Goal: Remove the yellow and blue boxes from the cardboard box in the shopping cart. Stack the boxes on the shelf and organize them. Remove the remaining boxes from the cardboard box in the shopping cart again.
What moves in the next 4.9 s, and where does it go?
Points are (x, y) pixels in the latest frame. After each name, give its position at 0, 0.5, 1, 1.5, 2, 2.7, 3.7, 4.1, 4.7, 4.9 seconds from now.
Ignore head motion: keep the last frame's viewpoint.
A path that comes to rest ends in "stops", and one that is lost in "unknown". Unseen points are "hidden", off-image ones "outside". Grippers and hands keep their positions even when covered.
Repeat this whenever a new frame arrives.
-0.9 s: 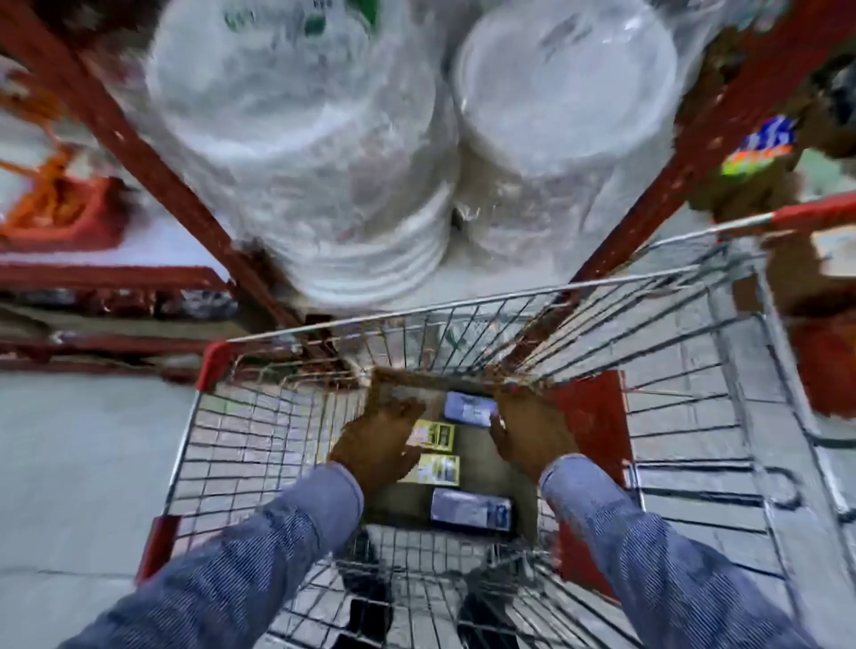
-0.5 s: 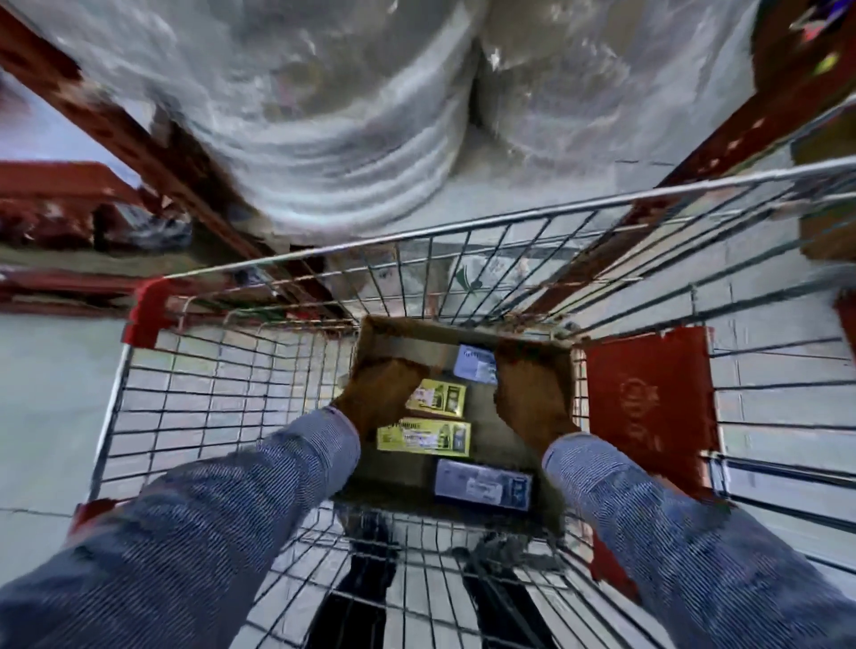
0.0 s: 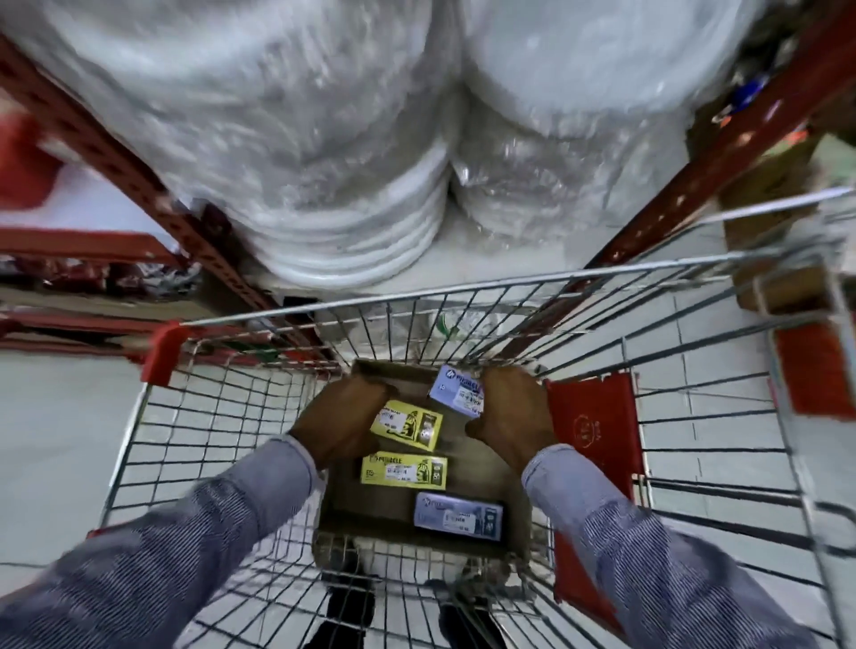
yellow Miracle box: (404, 470) (404, 470) (404, 470) (404, 470) (404, 470) (404, 470) (404, 470) (418, 471) (406, 417) (349, 351)
blue Miracle box: (457, 517) (457, 517) (457, 517) (457, 517) (457, 517) (457, 517) (457, 517) (448, 512) (458, 475) (468, 421)

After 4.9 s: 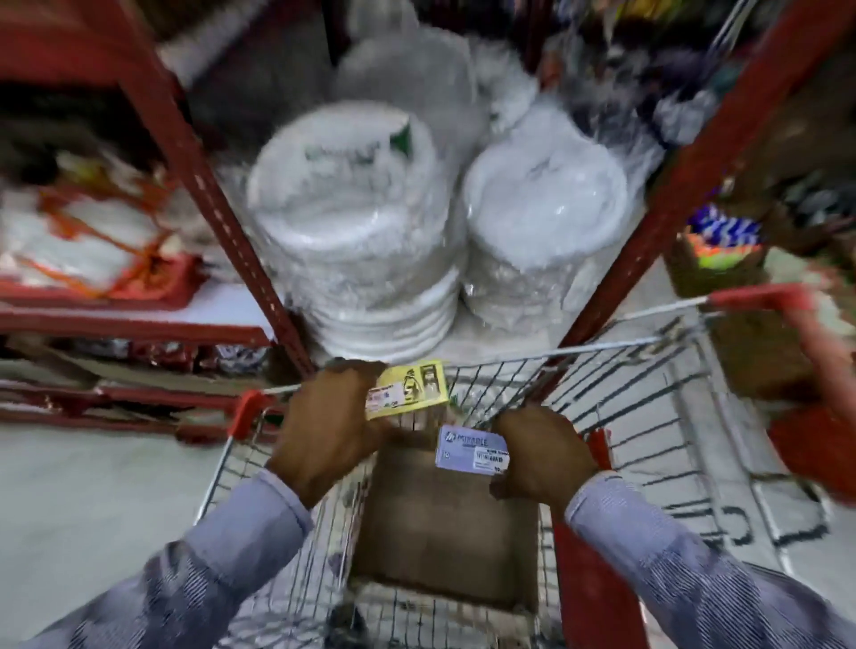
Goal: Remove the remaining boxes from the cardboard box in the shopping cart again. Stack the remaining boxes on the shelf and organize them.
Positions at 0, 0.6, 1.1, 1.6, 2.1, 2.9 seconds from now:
yellow Miracle box: (401, 389) hidden hidden outside outside hidden

